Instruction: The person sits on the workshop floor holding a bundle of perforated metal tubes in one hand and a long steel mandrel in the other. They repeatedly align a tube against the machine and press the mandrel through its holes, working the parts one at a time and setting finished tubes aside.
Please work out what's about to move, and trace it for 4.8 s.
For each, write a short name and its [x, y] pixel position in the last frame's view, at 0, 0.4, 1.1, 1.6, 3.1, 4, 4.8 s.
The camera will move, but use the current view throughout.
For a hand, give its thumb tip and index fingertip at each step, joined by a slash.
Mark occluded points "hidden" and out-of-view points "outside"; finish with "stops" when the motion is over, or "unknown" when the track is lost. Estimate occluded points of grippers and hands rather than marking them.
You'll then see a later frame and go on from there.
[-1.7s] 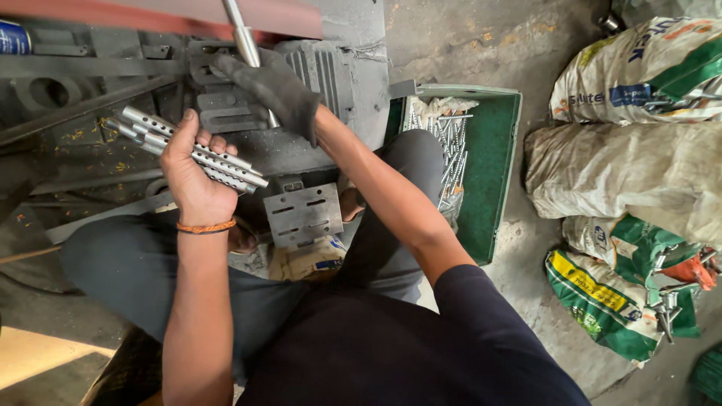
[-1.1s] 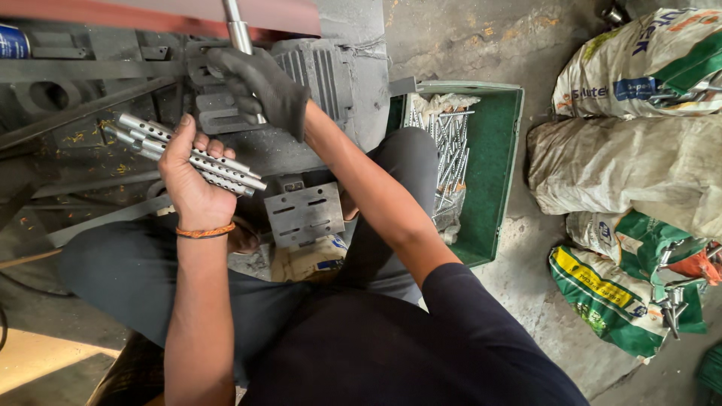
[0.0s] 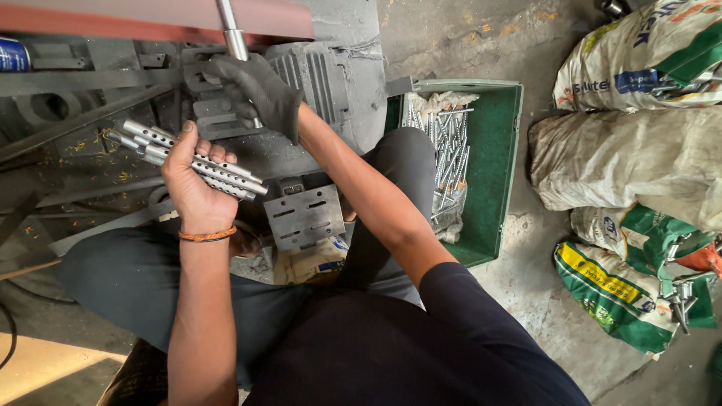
bundle of perforated metal tubes: [192, 159] [191, 160] [193, 156] [190, 153] [182, 147] [208, 162] [206, 149]
long steel mandrel: [238, 47] [236, 49] [236, 50] [266, 99] [379, 200] [342, 226] [281, 119]
perforated metal tube: [227, 14] [225, 15] [221, 13] [241, 42] hidden hidden hidden
perforated metal tube: hidden hidden hidden hidden hidden [232, 145] [255, 60]
left hand: [188, 127]/[191, 139] [189, 125]/[192, 140] [192, 123]/[193, 140] [192, 118]/[194, 132] [222, 155]/[197, 138] [197, 121]/[209, 128] [210, 109]/[212, 119]
right hand: [217, 67]/[234, 85] [214, 64]/[233, 86] [213, 69]/[230, 88] [255, 131]/[269, 145] [394, 243]/[390, 228] [357, 256]/[362, 259] [256, 130]/[270, 139]

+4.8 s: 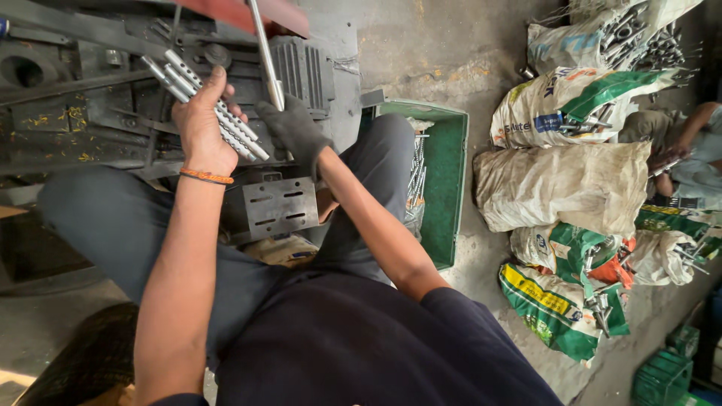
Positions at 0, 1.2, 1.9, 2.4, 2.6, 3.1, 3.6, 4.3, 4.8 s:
bundle of perforated metal tubes: [208, 107] [190, 100] [188, 101] [189, 105] [190, 105] [189, 98] [194, 102] [229, 118] [254, 127]
long steel mandrel: [276, 95] [257, 71] [252, 42] [248, 27] [247, 26] [243, 45] [450, 166] [330, 202] [316, 190]
perforated metal tube: [262, 39] [245, 26] [243, 7] outside outside [228, 10] hidden hidden hidden
left hand: [220, 70]/[217, 82] [191, 59]/[192, 78] [192, 62]/[192, 82] [192, 65]/[192, 86] [193, 67]/[195, 87] [179, 61]/[186, 79] [168, 63]/[183, 80] [183, 69]/[201, 88] [250, 86]/[261, 103]
right hand: [254, 100]/[263, 112] [237, 83]/[246, 91] [229, 53]/[240, 66] [222, 30]/[227, 49] [224, 26]/[226, 45] [226, 59]/[218, 73] [426, 178]/[427, 201] [344, 238]/[339, 236] [329, 212]/[323, 222]

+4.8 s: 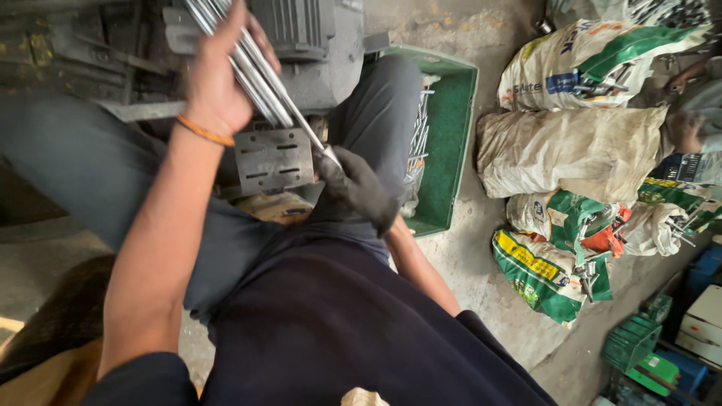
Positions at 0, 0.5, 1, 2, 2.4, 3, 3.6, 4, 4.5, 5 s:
bundle of perforated metal tubes: [243, 59] [216, 46] [189, 33] [232, 63] [226, 60] [217, 45] [208, 27] [199, 14] outside outside
long steel mandrel: [314, 138] [310, 64] [264, 14] [257, 21] [252, 15] outside outside outside outside outside
left hand: [236, 7]/[250, 30] outside/[227, 23] outside/[193, 10] [247, 31]/[249, 36] [244, 28]/[244, 32] [237, 13]/[234, 20] outside/[227, 1] outside outside outside
right hand: [327, 161]/[320, 173] [292, 75]/[290, 80] [247, 31]/[256, 36] [233, 28]/[240, 37] [228, 28]/[234, 42] [219, 19]/[228, 30] outside/[221, 7] outside outside outside

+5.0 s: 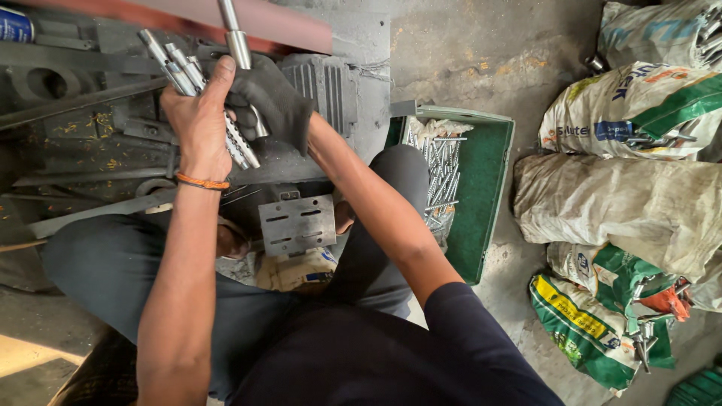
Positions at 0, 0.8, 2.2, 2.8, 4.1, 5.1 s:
bundle of perforated metal tubes: [201, 99] [200, 103] [198, 129] [235, 188] [144, 138] [241, 150]
long steel mandrel: [240, 52] [244, 48] [234, 67] [266, 127] [356, 220] [309, 183]
perforated metal tube: [229, 15] [237, 13] [224, 26] [257, 72] hidden hidden
left hand: [228, 62]/[216, 76] [238, 75]/[215, 80] [235, 106]/[211, 106] [266, 161]/[249, 163] [158, 112]/[129, 109] [276, 134]/[267, 131]
right hand: [224, 86]/[237, 103] [214, 57]/[214, 85] [211, 90]/[212, 106] [250, 178]/[248, 164] [368, 267]/[360, 262] [288, 204]/[289, 204]

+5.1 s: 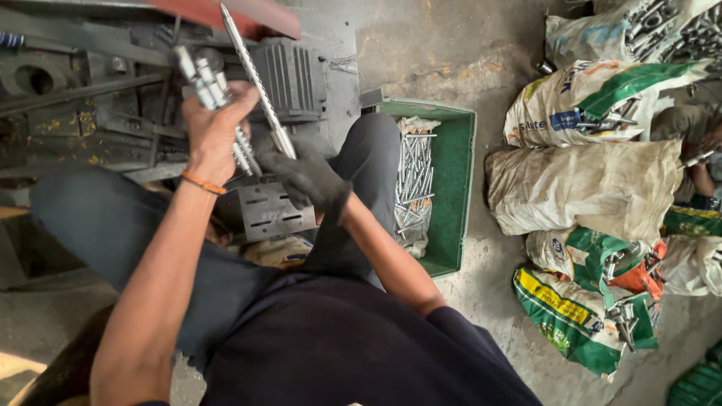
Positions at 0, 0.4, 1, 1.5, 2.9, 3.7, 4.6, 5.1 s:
bundle of perforated metal tubes: [218, 111] [211, 117] [208, 95] [208, 89] [213, 132] [212, 132] stops
long steel mandrel: [282, 140] [264, 91] [260, 59] [245, 56] [234, 41] [233, 41] [230, 37] [230, 34]
perforated metal tube: [253, 73] [245, 28] [239, 10] outside [228, 14] [230, 20] [227, 12] [223, 9]
left hand: [250, 95]/[242, 94] [231, 91]/[219, 92] [205, 55]/[213, 83] [218, 59]/[223, 78] [229, 103]/[219, 113] [225, 103]/[220, 114] [217, 98]/[212, 110] [218, 94]/[210, 108]
right hand: [263, 158]/[265, 163] [242, 99]/[250, 108] [245, 88]/[257, 99] [219, 70]/[237, 83] [210, 45]/[223, 54] [213, 43]/[230, 50] [205, 38]/[211, 53] [206, 41]/[216, 61]

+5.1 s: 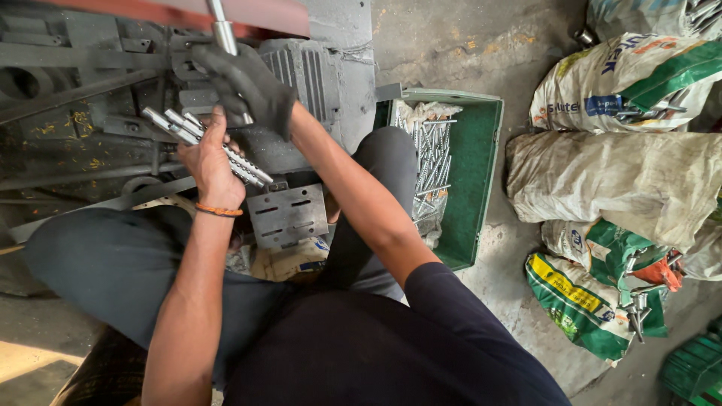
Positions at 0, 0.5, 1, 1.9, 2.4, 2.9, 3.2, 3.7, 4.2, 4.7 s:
bundle of perforated metal tubes: [209, 148] [171, 125] [211, 142] [218, 150] [195, 134] [239, 146] [241, 146] [233, 148] [221, 145] [212, 138]
long steel mandrel: [226, 41] [264, 149] [450, 241] [308, 226] [294, 166] [264, 107] [260, 105] [255, 106] [246, 103] [239, 94]
perforated metal tube: [215, 10] [234, 100] hidden hidden hidden hidden hidden hidden hidden hidden
perforated metal tube: hidden hidden hidden hidden [265, 98] [244, 38] [237, 33] [238, 38] [230, 43] [224, 38]
left hand: [217, 109]/[209, 124] [205, 111]/[202, 101] [153, 99]/[185, 116] [178, 98]/[200, 121] [222, 101]/[222, 119] [256, 116]/[259, 120] [257, 120]/[262, 122] [252, 124]/[253, 124] [241, 121]/[241, 116] [232, 111]/[229, 110]
right hand: [198, 53]/[212, 73] [256, 179]/[269, 182] [449, 237]/[450, 260] [328, 266]/[334, 258] [278, 187]/[289, 192] [235, 120]/[244, 124] [235, 125]/[240, 122] [232, 129]/[238, 124] [221, 126]/[232, 133] [215, 118]/[221, 120]

